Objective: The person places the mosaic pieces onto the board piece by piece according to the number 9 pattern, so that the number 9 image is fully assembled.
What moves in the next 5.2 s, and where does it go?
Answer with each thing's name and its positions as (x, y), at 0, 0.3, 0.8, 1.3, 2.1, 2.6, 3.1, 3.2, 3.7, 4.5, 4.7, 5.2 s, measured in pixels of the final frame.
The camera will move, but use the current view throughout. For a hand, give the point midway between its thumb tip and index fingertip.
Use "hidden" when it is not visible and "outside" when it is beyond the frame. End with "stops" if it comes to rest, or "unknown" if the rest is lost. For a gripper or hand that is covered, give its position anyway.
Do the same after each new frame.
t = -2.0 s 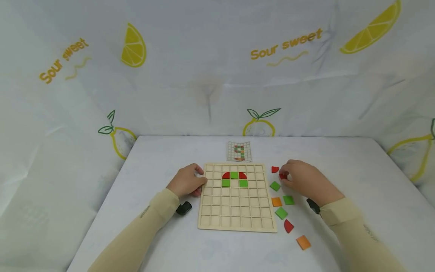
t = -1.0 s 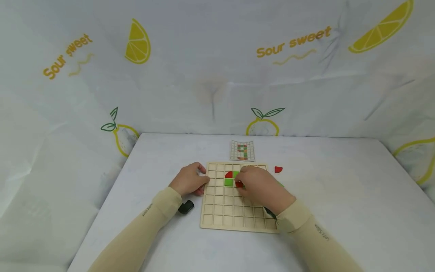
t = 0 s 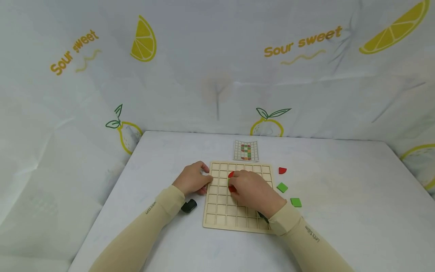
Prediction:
right hand: (238, 193) (239, 193) (238, 193) (239, 192) (242, 190) (278, 186) (290, 192) stops

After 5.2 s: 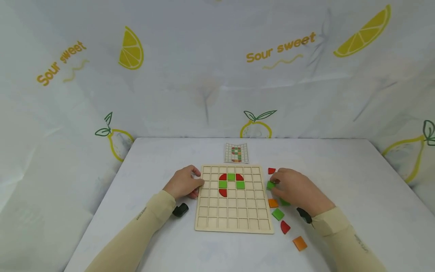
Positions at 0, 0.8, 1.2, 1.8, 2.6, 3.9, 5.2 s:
green square tile: (271, 185) (234, 190) stops
orange square tile: (273, 203) hidden hidden hidden hidden (273, 200) (243, 191)
right hand: (278, 190) (242, 193) (240, 194) (240, 195) (256, 192) (280, 205) (249, 194)

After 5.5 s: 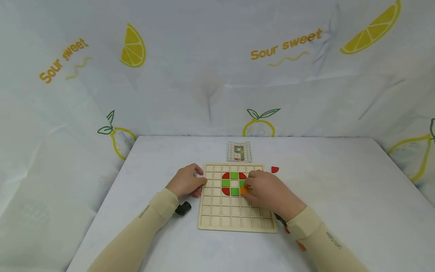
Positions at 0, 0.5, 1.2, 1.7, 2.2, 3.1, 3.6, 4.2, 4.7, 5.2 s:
green square tile: hidden hidden hidden hidden hidden (290, 200) (288, 200) (273, 194) (251, 194) (247, 197)
right hand: (251, 195) (251, 195) (251, 195) (251, 195) (254, 192) (298, 207) (297, 204) (280, 198) (259, 197) (254, 200)

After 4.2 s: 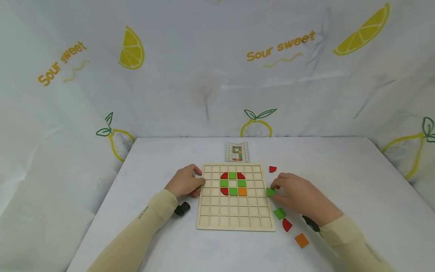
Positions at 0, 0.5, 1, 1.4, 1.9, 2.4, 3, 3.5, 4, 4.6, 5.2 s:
green square tile: (271, 193) (249, 193) (245, 196) (244, 198) stops
right hand: (277, 197) (257, 196) (252, 200) (251, 201) (251, 202) (251, 202) (251, 203) (251, 202) (272, 202) (287, 215) (287, 217)

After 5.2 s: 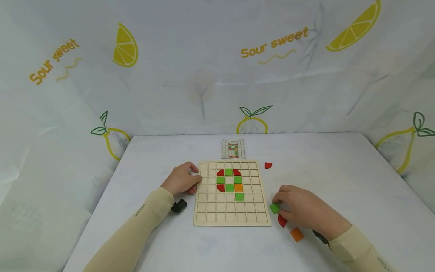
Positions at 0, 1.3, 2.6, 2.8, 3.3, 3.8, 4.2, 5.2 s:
green square tile: (275, 208) (248, 197) (240, 205) stops
right hand: (282, 213) (256, 200) (250, 208) (250, 208) (249, 209) (249, 209) (251, 207) (288, 226)

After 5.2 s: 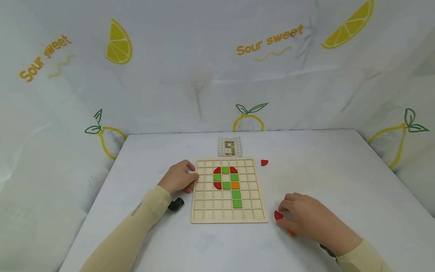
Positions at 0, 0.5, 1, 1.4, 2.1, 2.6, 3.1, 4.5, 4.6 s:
red quarter-circle tile: (278, 215) (278, 214) (273, 214) (274, 210) (242, 213) (238, 214) stops
right hand: (285, 223) (289, 220) (280, 219) (281, 215) (250, 215) (246, 214) (244, 214) (296, 233) (297, 234)

